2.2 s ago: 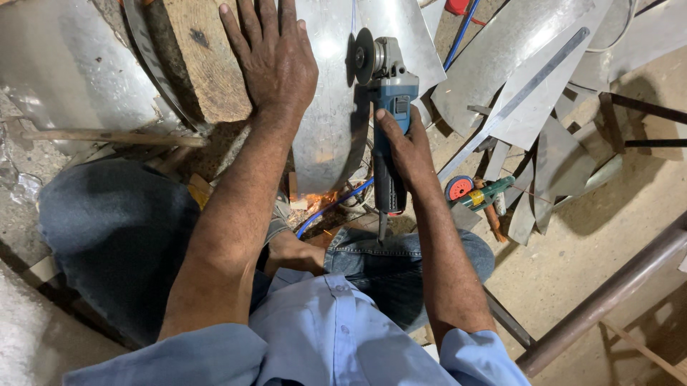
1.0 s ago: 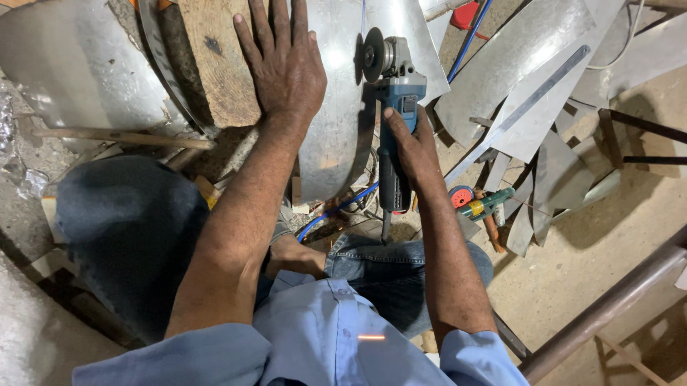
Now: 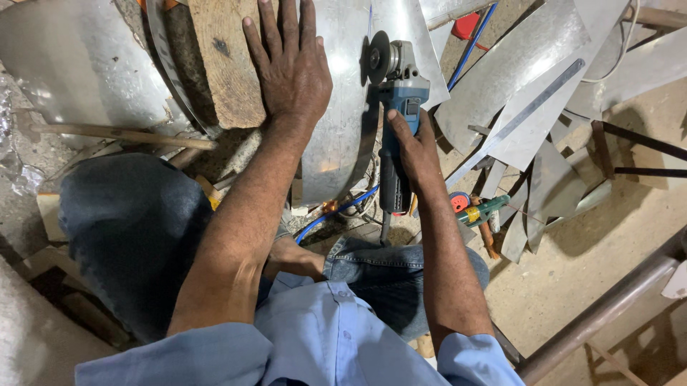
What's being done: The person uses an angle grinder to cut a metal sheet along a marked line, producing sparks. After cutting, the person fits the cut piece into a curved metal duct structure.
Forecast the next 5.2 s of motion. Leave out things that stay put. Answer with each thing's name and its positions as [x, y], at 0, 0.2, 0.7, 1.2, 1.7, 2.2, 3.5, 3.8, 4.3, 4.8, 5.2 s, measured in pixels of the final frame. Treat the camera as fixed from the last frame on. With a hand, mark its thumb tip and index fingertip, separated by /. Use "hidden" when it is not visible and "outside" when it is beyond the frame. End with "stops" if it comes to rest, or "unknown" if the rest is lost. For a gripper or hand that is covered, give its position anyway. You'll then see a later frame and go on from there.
blue angle grinder: [399, 118] [400, 117] [402, 112] [405, 107] [405, 106] [402, 109] [406, 105] [407, 97] stops
right hand: [393, 113]/[400, 108] [392, 112]/[400, 108] [395, 105]/[402, 102] [399, 100]/[416, 96] [400, 99]/[413, 96] [397, 101]/[407, 96] [398, 95]/[411, 93] [399, 89]/[411, 89] [400, 86]/[409, 84] stops

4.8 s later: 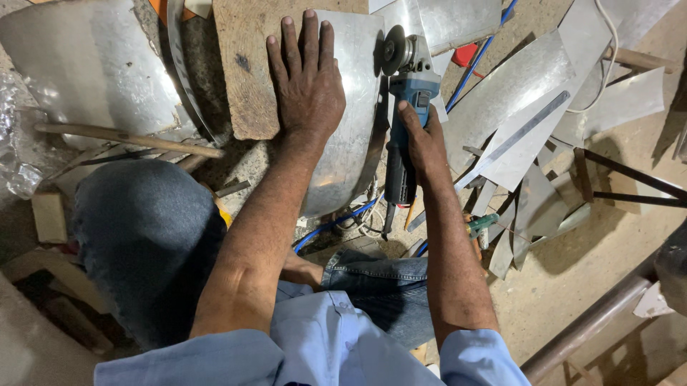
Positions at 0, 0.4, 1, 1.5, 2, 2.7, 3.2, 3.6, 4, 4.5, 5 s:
blue angle grinder: [409, 113] [408, 113] [408, 111] [407, 109] [406, 113] [411, 131] [508, 231] [571, 278] [537, 253] [426, 196] [422, 188]
curved metal sheet: [351, 114] [350, 114] [351, 114] [350, 114] [349, 113] [345, 114] [337, 125] [327, 104] [319, 96] [303, 96] [202, 120]
left hand: [336, 57]/[324, 13] [337, 58]/[325, 13] [336, 58]/[324, 15] [335, 59]/[323, 18] [333, 61]/[323, 20] [330, 55]/[320, 12] [342, 54]/[330, 13] [320, 150]/[303, 137] [323, 142]/[315, 131] [310, 140]/[299, 128] [207, 165]/[195, 141]
right hand: [404, 105]/[411, 104] [403, 104]/[413, 104] [402, 103]/[410, 102] [401, 101]/[412, 101] [401, 104]/[405, 102] [435, 116]/[405, 123] [553, 243]/[508, 217] [624, 278]/[596, 260] [541, 245]/[536, 238] [421, 211]/[430, 198] [409, 211]/[429, 191]

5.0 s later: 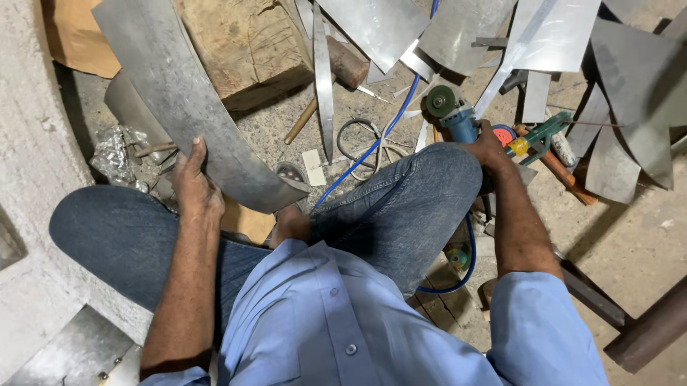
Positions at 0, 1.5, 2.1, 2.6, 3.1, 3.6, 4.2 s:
blue angle grinder: [455, 116] [476, 99] [643, 222] outside outside [565, 70] [477, 120]
curved metal sheet: [188, 107] [71, 77] [277, 40] [279, 38] [269, 46] [256, 83] [250, 76]
left hand: [198, 139]/[197, 128] [98, 110]/[62, 90] [288, 66]/[289, 69] [247, 34]/[261, 16] [231, 62]/[249, 33] [234, 101]/[215, 87] [213, 147]/[219, 113]
right hand: [441, 145]/[472, 118] [476, 130]/[488, 134] [601, 221]/[625, 211] [617, 267]/[652, 247] [658, 183]/outside [525, 115]/[567, 81] [453, 133]/[482, 125]

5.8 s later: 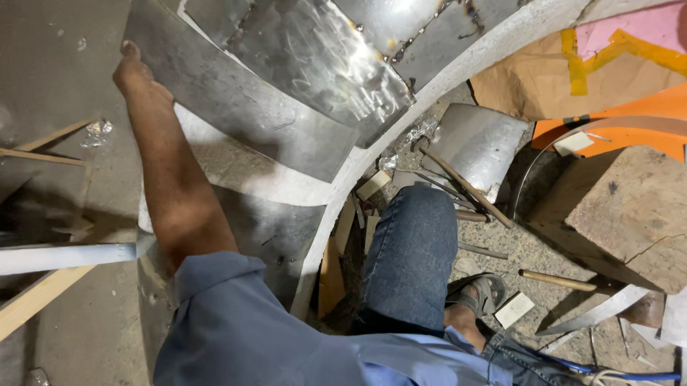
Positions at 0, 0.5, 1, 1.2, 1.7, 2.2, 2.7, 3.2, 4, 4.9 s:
curved metal sheet: [238, 102] [252, 124] [248, 123] [249, 122] [252, 118] [259, 112] [263, 116] [250, 124] [260, 119] [258, 108]
small white chalk stick: hidden hidden [357, 184] [362, 183] [359, 178] [364, 173] [365, 178] [361, 183] [361, 180] [366, 173]
left hand: [117, 13]/[133, 33] [145, 44]/[116, 52] [153, 22]/[157, 40] [140, 30]/[123, 43] [160, 25]/[128, 42] [166, 27]/[133, 42] [169, 32]/[128, 44] [154, 37]/[156, 44] [230, 81]/[170, 61] [247, 81]/[179, 59]

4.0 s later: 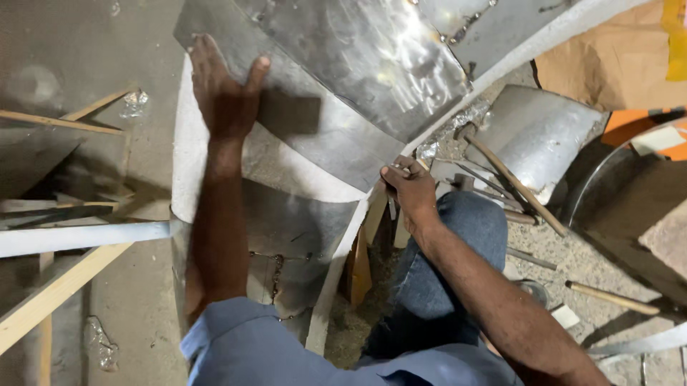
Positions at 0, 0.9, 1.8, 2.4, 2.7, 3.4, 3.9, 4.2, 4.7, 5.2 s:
left hand: [264, 60]/[202, 37] [283, 61]/[211, 35] [231, 44]/[180, 41] outside [186, 3]/[159, 10] [191, 4]/[164, 9] [183, 7]/[164, 11] [187, 10]/[165, 14] [190, 9]/[166, 14] [191, 8]/[171, 8]

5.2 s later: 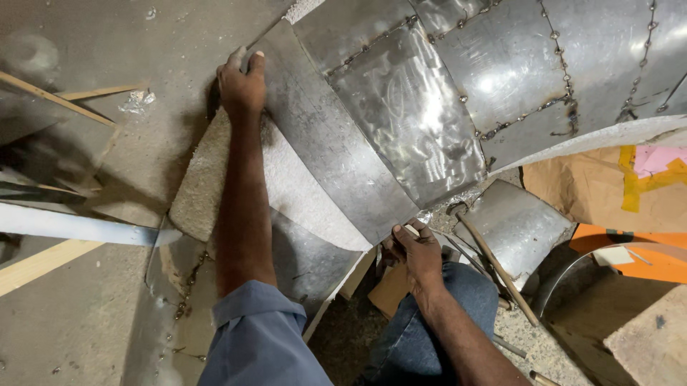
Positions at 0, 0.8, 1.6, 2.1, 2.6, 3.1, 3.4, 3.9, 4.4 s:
curved metal sheet: [327, 139] [324, 143] [337, 159] [323, 145] stops
small white chalk stick: [412, 229] [411, 231] [413, 234] [402, 234] [396, 229] [393, 231] [391, 229] [391, 230] [399, 226]
right hand: [398, 227]/[400, 222] [399, 228]/[400, 227] [399, 230]/[403, 227] [389, 225]/[396, 218] [383, 224]/[389, 216] [378, 224]/[384, 218] [377, 223]/[385, 216] [379, 224]/[387, 216] [385, 222]/[389, 217]

